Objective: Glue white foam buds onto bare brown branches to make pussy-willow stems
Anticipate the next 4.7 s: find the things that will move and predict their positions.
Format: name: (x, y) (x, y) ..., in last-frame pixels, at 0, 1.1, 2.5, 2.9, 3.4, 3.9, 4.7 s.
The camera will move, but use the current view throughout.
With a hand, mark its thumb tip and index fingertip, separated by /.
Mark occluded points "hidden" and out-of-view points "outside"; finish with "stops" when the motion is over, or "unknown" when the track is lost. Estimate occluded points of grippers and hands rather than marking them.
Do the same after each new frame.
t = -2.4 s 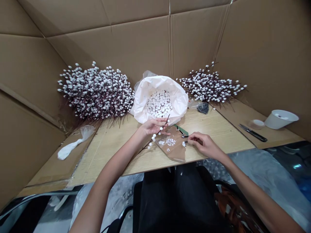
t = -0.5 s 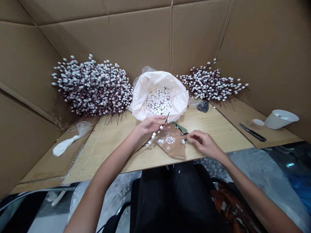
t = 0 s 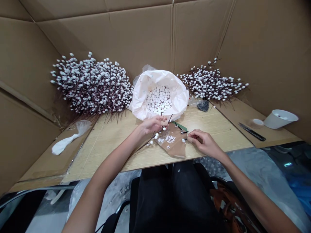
short black glue applicator stick: (187, 139) (186, 139) (185, 140) (186, 140) (185, 140) (186, 141) (186, 119)
left hand: (167, 126)/(166, 121) (168, 127)/(167, 123) (168, 127)/(167, 122) (168, 127)/(167, 123) (168, 127)/(167, 123) (168, 128)/(167, 123) (162, 119)/(161, 111)
right hand: (189, 138)/(188, 140) (190, 137)/(188, 140) (188, 139)/(187, 142) (189, 139)/(188, 141) (189, 138)/(188, 141) (189, 140)/(188, 142) (190, 119)/(190, 120)

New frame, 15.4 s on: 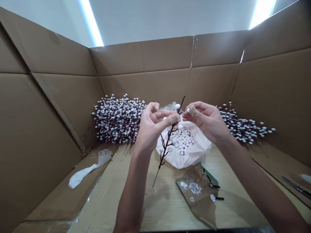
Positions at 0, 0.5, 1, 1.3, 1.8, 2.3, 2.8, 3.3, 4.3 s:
brown branch with white buds: (168, 140) (184, 141) (189, 140) (189, 139) (187, 138) (185, 138) (183, 137) stops
white foam bud: (188, 111) (204, 109) (207, 110) (207, 112) (202, 114) (201, 116) (198, 115) (197, 115) (195, 116)
left hand: (180, 118)/(159, 111) (194, 120)/(170, 113) (199, 120)/(174, 114) (200, 121)/(174, 115) (200, 120)/(173, 114) (203, 120)/(171, 115) (199, 120)/(169, 115) (195, 119)/(170, 116) (197, 119)/(169, 113)
right hand: (190, 110)/(189, 110) (207, 108)/(205, 110) (210, 109)/(209, 111) (212, 111)/(210, 112) (206, 114)/(203, 114) (204, 116)/(203, 115) (200, 116)/(199, 114) (198, 115)/(199, 114) (199, 114)/(196, 114)

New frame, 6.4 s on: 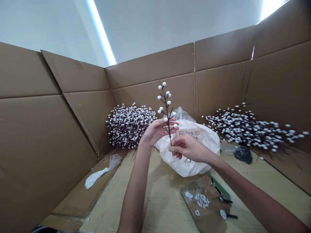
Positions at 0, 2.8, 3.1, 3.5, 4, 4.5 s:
brown branch with white buds: (168, 118) (177, 139) stops
short black glue applicator stick: (232, 216) (232, 216) (232, 216) (234, 212) (236, 212) (229, 184)
left hand: (166, 120)/(175, 120) (185, 160)/(182, 155) (185, 161)/(182, 156) (188, 164)/(185, 160) (191, 167)/(188, 165) (189, 167)/(187, 165)

